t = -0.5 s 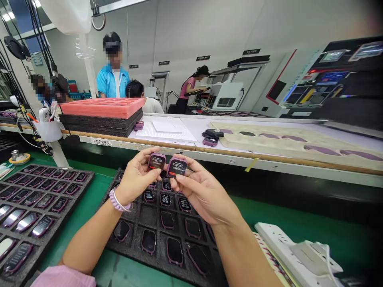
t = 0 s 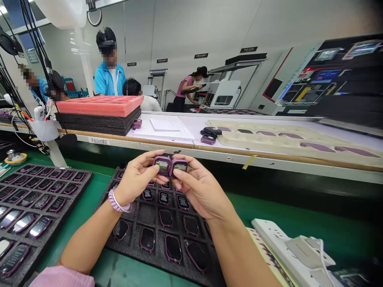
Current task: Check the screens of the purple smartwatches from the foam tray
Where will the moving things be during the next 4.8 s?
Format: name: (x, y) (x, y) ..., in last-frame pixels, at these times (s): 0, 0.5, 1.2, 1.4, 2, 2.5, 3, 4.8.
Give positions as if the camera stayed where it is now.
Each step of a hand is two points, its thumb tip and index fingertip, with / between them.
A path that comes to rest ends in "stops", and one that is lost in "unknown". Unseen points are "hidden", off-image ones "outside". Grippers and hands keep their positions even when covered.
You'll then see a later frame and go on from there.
purple smartwatch: (162, 165) (161, 163) (161, 132) (158, 120) stops
purple smartwatch: (180, 167) (177, 166) (178, 136) (178, 118) (178, 120) stops
left hand: (163, 166)/(165, 151) (160, 170)/(162, 149) (161, 140)/(162, 123) (158, 127)/(160, 110) (159, 126)/(159, 110) (161, 126)/(159, 110) (160, 125)/(158, 113) (158, 123)/(160, 113)
right hand: (174, 169)/(174, 158) (171, 173)/(172, 157) (181, 130)/(176, 130) (183, 110)/(178, 111) (176, 126)/(175, 113) (172, 128)/(174, 113) (174, 127)/(174, 114) (176, 128)/(175, 114)

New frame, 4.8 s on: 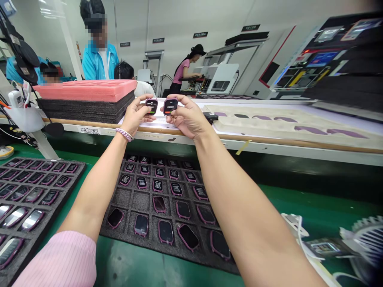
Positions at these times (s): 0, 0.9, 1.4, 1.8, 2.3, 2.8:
purple smartwatch: (151, 106) hidden hidden hidden (146, 162) (129, 182)
purple smartwatch: (171, 106) hidden hidden hidden (170, 167) (147, 185)

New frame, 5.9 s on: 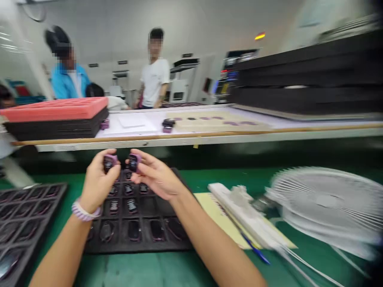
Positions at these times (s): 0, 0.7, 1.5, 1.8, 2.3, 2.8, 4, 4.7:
purple smartwatch: (110, 163) (103, 165) (103, 165) (103, 165) (105, 166) (105, 165) (108, 166) (116, 167)
purple smartwatch: (133, 163) (125, 166) (125, 167) (127, 167) (126, 168) (125, 169) (124, 169) (129, 167)
left hand: (114, 165)/(111, 152) (113, 166)/(110, 152) (113, 166)/(109, 151) (114, 166)/(110, 151) (115, 166)/(111, 152) (115, 167)/(112, 151) (112, 163)/(113, 154) (121, 172)/(121, 158)

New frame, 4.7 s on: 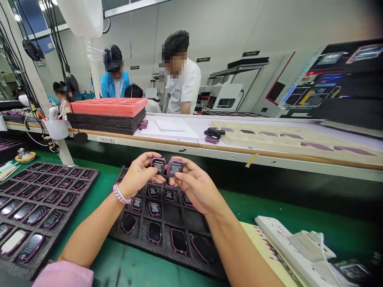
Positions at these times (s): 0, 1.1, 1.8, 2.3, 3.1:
right hand: (173, 173)/(171, 160) (173, 174)/(171, 160) (178, 165)/(174, 160) (173, 171)/(173, 159) (175, 173)/(173, 158)

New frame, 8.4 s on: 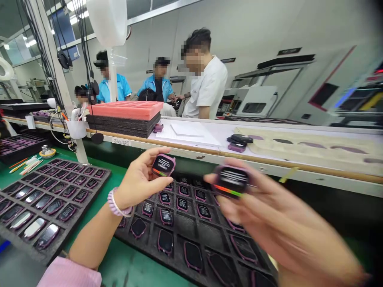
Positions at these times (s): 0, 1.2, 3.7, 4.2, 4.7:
purple smartwatch: (163, 165) (182, 174) (146, 153) (146, 151) (161, 133)
purple smartwatch: (231, 181) (203, 178) hidden hidden (230, 136)
left hand: (176, 182)/(168, 152) (184, 178)/(186, 162) (148, 160)/(150, 148) (150, 156)/(149, 143) (164, 138)/(162, 126)
right hand: (223, 185)/(211, 162) (195, 180)/(196, 167) unknown

